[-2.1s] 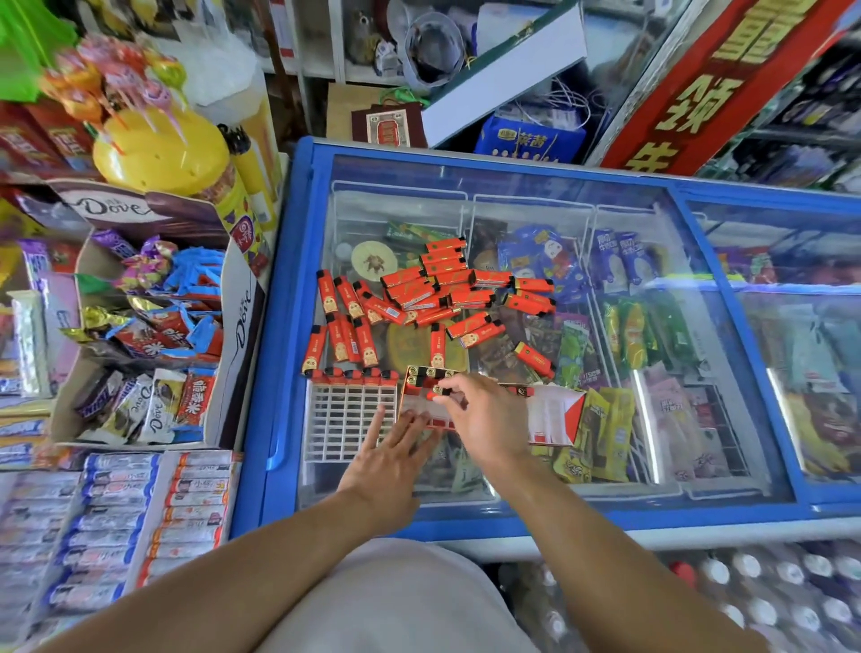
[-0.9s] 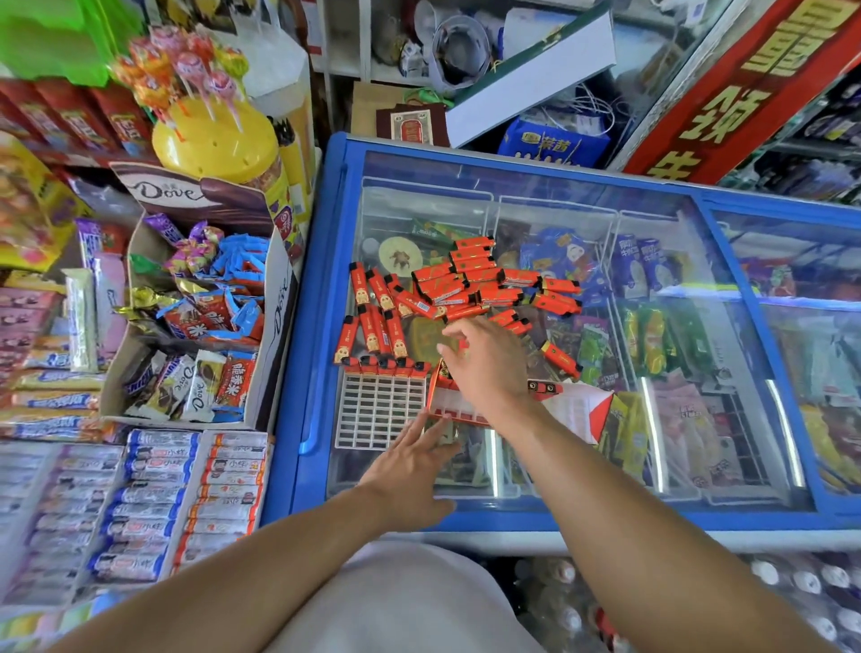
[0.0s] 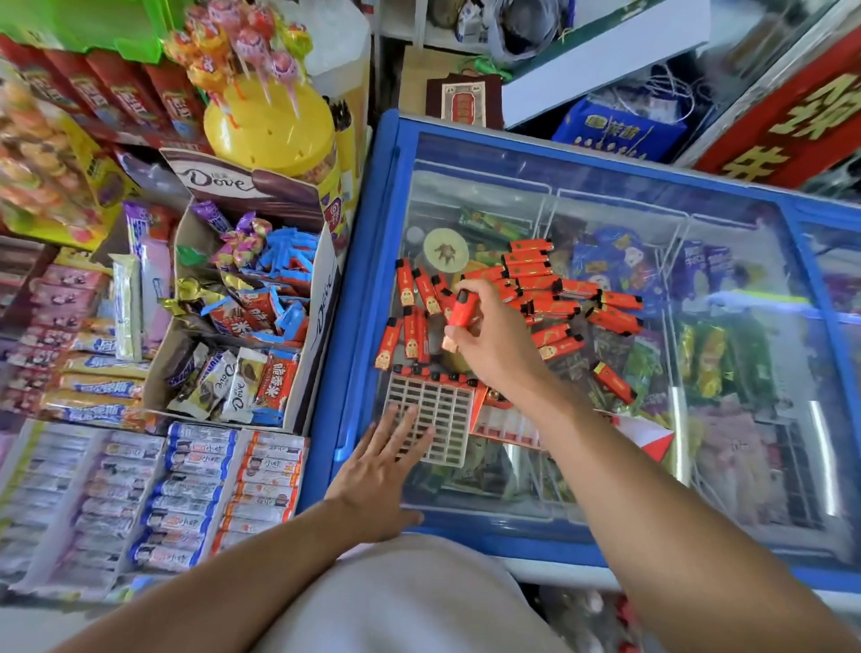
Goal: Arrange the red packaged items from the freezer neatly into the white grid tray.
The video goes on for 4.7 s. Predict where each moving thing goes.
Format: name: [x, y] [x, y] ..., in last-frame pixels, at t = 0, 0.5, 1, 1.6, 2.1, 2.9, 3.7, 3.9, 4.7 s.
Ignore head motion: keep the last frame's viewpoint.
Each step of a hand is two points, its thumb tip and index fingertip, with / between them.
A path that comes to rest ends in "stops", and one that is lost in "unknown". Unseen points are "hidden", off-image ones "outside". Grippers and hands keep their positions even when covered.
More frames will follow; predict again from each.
red lighter with black top: [459, 319] [405, 388] [402, 378] hidden hidden hidden hidden hidden hidden
red lighter with black top: [422, 337] [422, 337] [422, 337] [422, 337] [437, 317] [420, 389] [417, 382] [417, 382] hidden
left hand: [429, 509]/[432, 422] [425, 507]/[431, 426] [423, 504]/[432, 426] [410, 496]/[418, 416] [413, 502]/[419, 419] [415, 513]/[419, 423] [417, 517]/[417, 422] [416, 517]/[418, 423] [399, 443]/[412, 367]
right hand: [451, 326]/[458, 287] [403, 393]/[411, 387] [406, 386]/[402, 374] [415, 341]/[440, 346] [434, 335]/[444, 336] [414, 397]/[422, 378] [418, 388]/[424, 374] [415, 389]/[426, 377] [465, 323]/[457, 292]

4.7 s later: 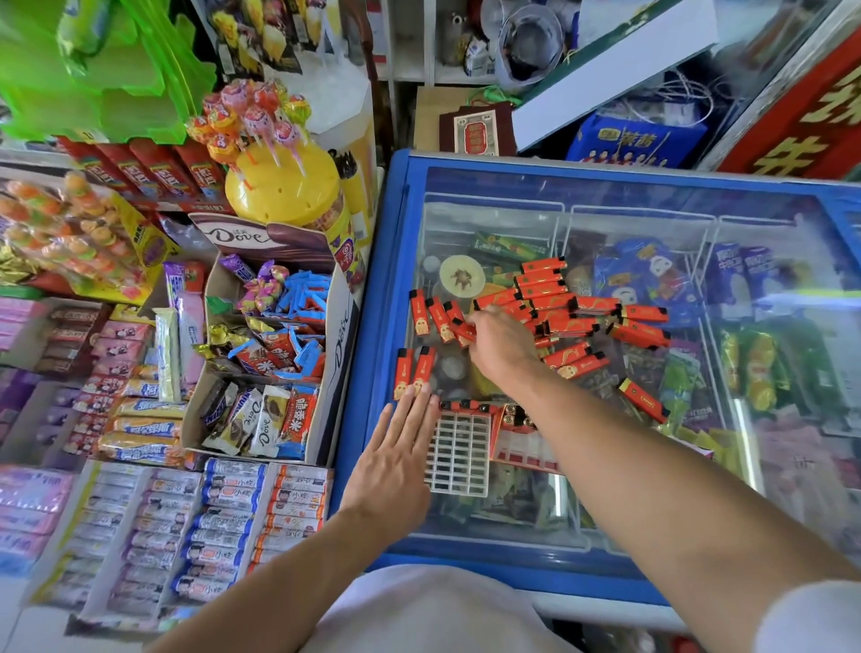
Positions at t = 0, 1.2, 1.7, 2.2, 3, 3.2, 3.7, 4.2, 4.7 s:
red lighter with black top: [471, 329] [452, 413] [448, 410] hidden hidden hidden hidden hidden hidden
red lighter with black top: [424, 368] [424, 368] [424, 368] [424, 368] [419, 373] [419, 372] [475, 356] [474, 413] [472, 414]
left hand: [417, 472]/[424, 396] [430, 534]/[423, 449] [433, 544]/[424, 450] [434, 545]/[424, 450] [447, 559]/[424, 449] stops
right hand: [480, 348]/[470, 318] [446, 416]/[447, 399] [446, 411]/[453, 403] [428, 429]/[447, 374] [419, 369]/[442, 378] [433, 369]/[441, 366] [470, 357]/[468, 324] [471, 415]/[471, 400] [463, 423]/[470, 401]

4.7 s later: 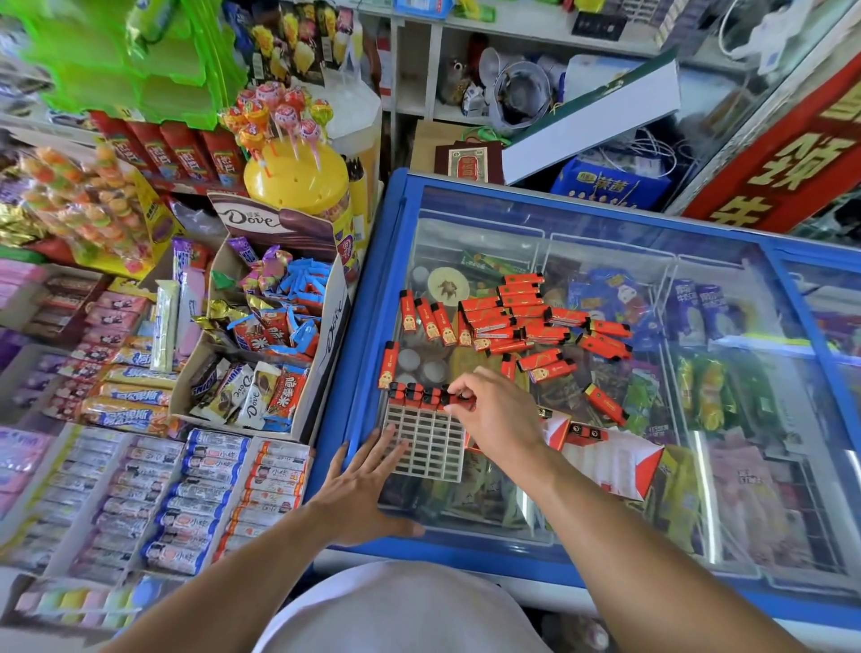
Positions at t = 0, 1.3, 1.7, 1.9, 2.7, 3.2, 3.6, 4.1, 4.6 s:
red lighter with black top: [387, 365] [387, 365] [387, 365] [387, 360] [437, 343] [485, 402] [477, 402] [478, 402] [471, 402]
right hand: [444, 406]/[451, 387] [429, 403]/[440, 374] [393, 405]/[408, 372] [374, 369]/[395, 356] [430, 335]/[431, 311] [473, 407]/[479, 398] [464, 410]/[468, 395] [465, 409]/[469, 393] [467, 375]/[473, 356]

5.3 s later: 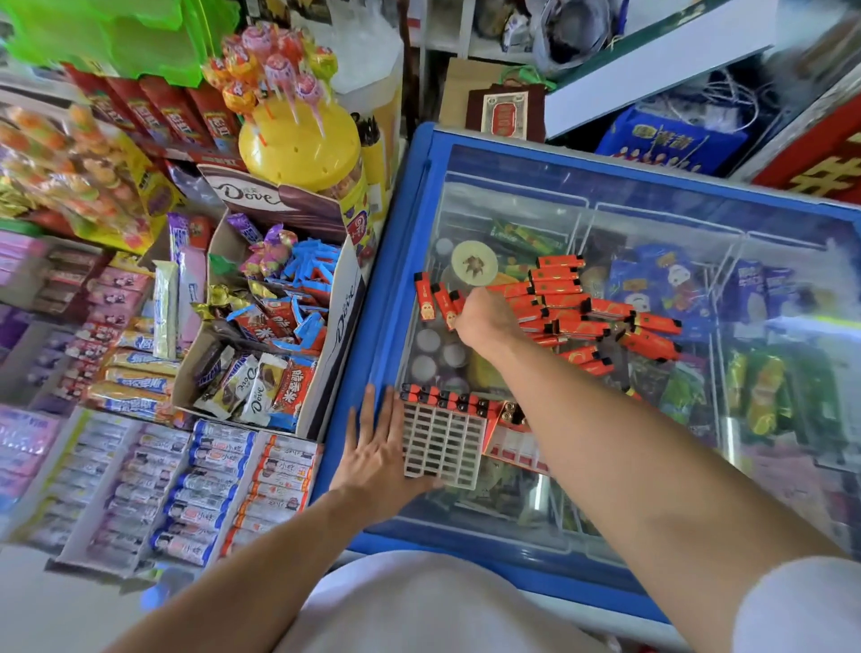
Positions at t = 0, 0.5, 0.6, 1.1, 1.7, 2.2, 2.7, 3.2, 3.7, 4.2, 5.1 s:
red lighter with black top: [459, 306] [468, 299] [457, 328] [411, 411] [408, 407] [410, 398] [406, 398] [406, 398] [406, 398] [406, 398] hidden
red lighter with black top: [445, 306] [445, 306] [445, 306] [445, 306] [445, 306] [445, 306] [445, 306] [447, 305] [444, 407] [432, 401] hidden
left hand: [446, 477]/[392, 390] [446, 478]/[391, 390] [446, 477]/[392, 389] [430, 477]/[395, 387] [427, 473]/[398, 388] [430, 474]/[394, 386] [432, 472]/[400, 384] [422, 471]/[405, 387] [421, 471]/[403, 388] [422, 471]/[398, 387] [430, 473]/[411, 397]
right hand: [473, 321]/[470, 329] [456, 310]/[468, 311] [449, 332]/[462, 329] [410, 413]/[412, 387] [402, 413]/[411, 393] [405, 404]/[414, 403] [429, 337]/[441, 312] [457, 329]/[456, 300] [435, 411]/[440, 399] [423, 422]/[432, 401] [468, 354]/[465, 338]

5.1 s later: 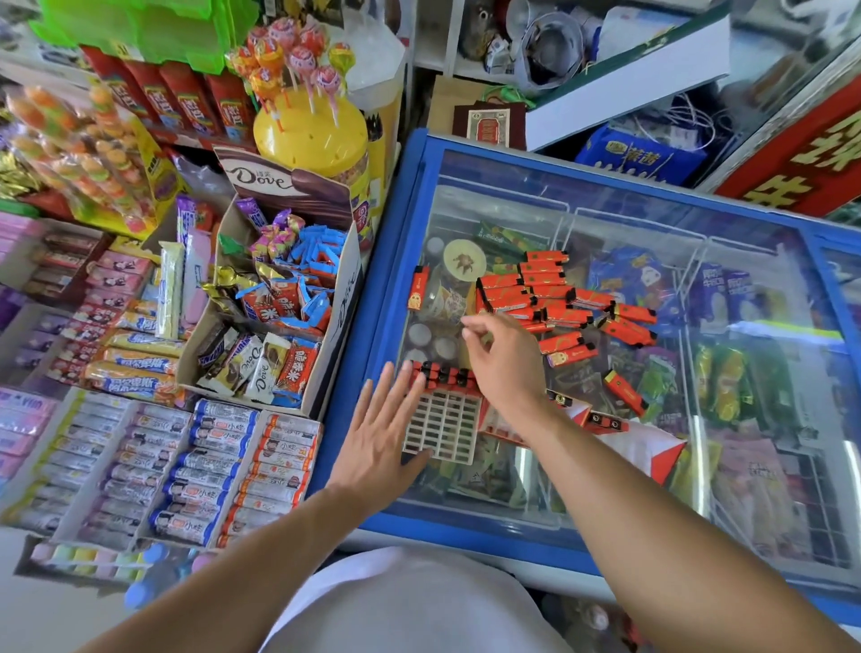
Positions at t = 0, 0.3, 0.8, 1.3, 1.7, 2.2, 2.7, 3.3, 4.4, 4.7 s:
red lighter with black top: [418, 287] [418, 287] [435, 292] [460, 380] [454, 383] [449, 383] hidden hidden hidden hidden
red lighter with black top: [500, 280] [500, 280] [500, 280] [500, 280] [500, 280] [500, 280] [500, 280] [490, 292] [571, 420] [564, 429]
left hand: [430, 447]/[414, 373] [430, 452]/[429, 373] [429, 456]/[430, 374] [436, 459]/[432, 377] [429, 457]/[432, 374] [433, 460]/[433, 375] [442, 445]/[456, 368] [445, 383]/[451, 361] [494, 450]/[524, 390] [497, 459]/[525, 391]
right hand: [467, 331]/[464, 318] [429, 297]/[438, 282] [444, 312]/[441, 285] [462, 381]/[471, 373] [454, 393]/[457, 383] [444, 395]/[450, 382] [513, 345]/[510, 330] [507, 318]/[489, 268] [539, 439]/[554, 403] [544, 424]/[545, 431]

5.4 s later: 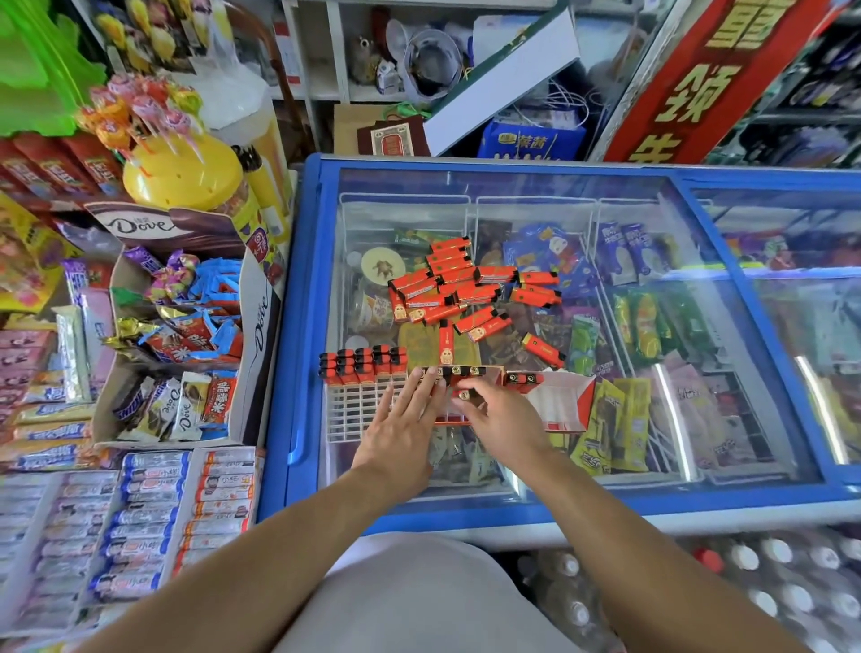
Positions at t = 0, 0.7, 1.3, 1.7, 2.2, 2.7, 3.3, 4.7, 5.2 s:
red lighter with black top: [445, 343] [445, 343] [445, 343] [454, 347] [480, 354] [469, 374] [388, 363] hidden hidden
left hand: [430, 455]/[437, 378] [430, 454]/[436, 377] [426, 449]/[451, 379] [436, 442]/[452, 375] [443, 455]/[453, 375] [440, 447]/[454, 373] [383, 468]/[362, 398] [380, 451]/[356, 378] [383, 460]/[358, 384]
right hand: [456, 397]/[459, 380] [458, 386]/[467, 367] [461, 326]/[471, 319] [445, 344]/[455, 340] [471, 359]/[475, 347] [470, 377]/[475, 365] [383, 369]/[381, 353] [426, 289]/[407, 280] [407, 280]/[397, 262]

